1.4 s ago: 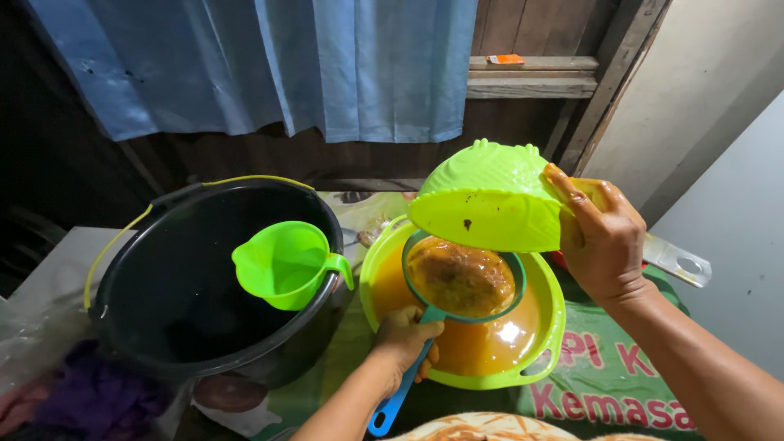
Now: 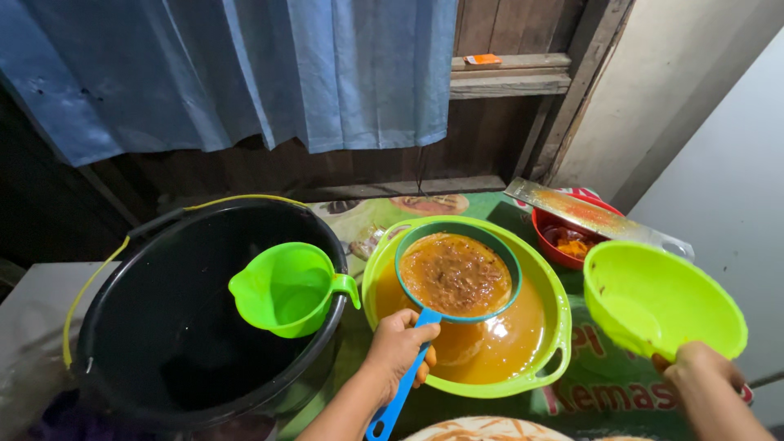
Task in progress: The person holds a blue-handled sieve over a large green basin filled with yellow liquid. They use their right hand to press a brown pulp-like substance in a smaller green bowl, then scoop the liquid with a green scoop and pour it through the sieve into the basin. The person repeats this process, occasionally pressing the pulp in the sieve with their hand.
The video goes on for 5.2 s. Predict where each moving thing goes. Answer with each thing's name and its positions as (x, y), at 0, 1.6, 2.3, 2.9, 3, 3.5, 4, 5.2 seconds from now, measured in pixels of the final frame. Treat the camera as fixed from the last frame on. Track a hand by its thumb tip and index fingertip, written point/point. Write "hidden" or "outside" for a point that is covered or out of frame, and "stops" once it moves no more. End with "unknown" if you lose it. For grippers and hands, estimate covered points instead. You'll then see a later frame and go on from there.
blue-handled sieve: (456, 274) (480, 274) (500, 250) (501, 267) (500, 266) (496, 261) (496, 257) (484, 263)
small lime-green bowl: (663, 304) (644, 325) stops
left hand: (436, 326)/(429, 333) (453, 331)/(447, 335) (464, 306)/(456, 305) (475, 321)/(469, 324) (471, 322)/(465, 326) (469, 318)/(464, 322) (468, 312)/(463, 315) (461, 316)/(455, 321)
right hand: (678, 328)/(682, 315) (447, 285)/(451, 271) (488, 280)/(473, 277) (489, 272)/(486, 264) (481, 269)/(483, 256) (466, 285)/(464, 279) (485, 278)/(474, 270) (492, 292)/(485, 266)

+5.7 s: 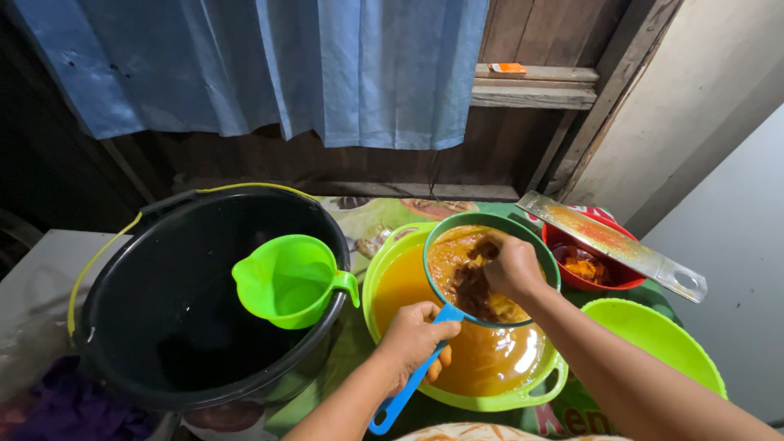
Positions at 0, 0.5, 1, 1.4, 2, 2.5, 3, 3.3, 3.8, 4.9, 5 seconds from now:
right hand: (489, 264)/(480, 245) (476, 273)/(476, 262) (471, 301)/(472, 286) (478, 285)/(475, 275) (462, 307)/(461, 277) (462, 309)/(459, 290) (472, 269)/(472, 248) (453, 311)/(450, 294) (488, 232)/(473, 248) (482, 213)/(487, 243) (479, 223)/(485, 248)

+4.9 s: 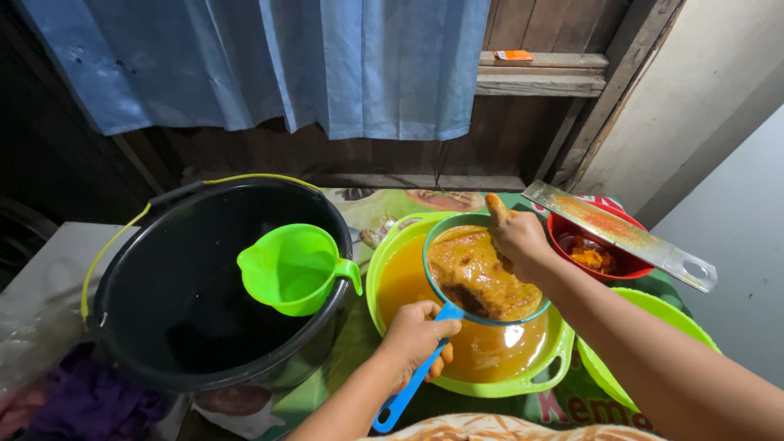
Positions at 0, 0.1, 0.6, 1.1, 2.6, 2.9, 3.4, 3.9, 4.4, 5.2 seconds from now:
lump of brown pulp: (508, 254) (505, 254) (515, 261) (517, 265) (495, 259) (622, 287) (609, 354) stops
right hand: (487, 204)/(492, 233) (484, 214)/(490, 238) (504, 216)/(492, 235) (487, 254)/(476, 257) (473, 245)/(478, 252) (594, 268)/(599, 267) (628, 283)/(630, 292) (460, 261)/(464, 253) (489, 265)/(481, 256) (486, 321)/(482, 314)

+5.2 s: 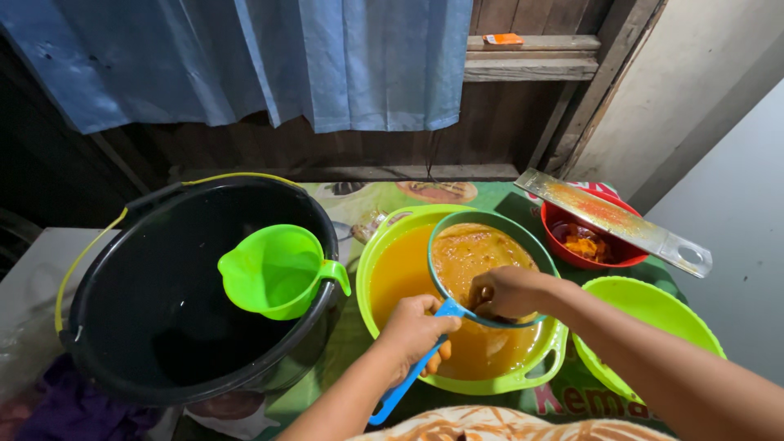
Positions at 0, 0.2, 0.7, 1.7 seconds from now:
right hand: (478, 316)/(474, 309) (462, 306)/(458, 305) (480, 229)/(471, 224) (465, 186)/(477, 221)

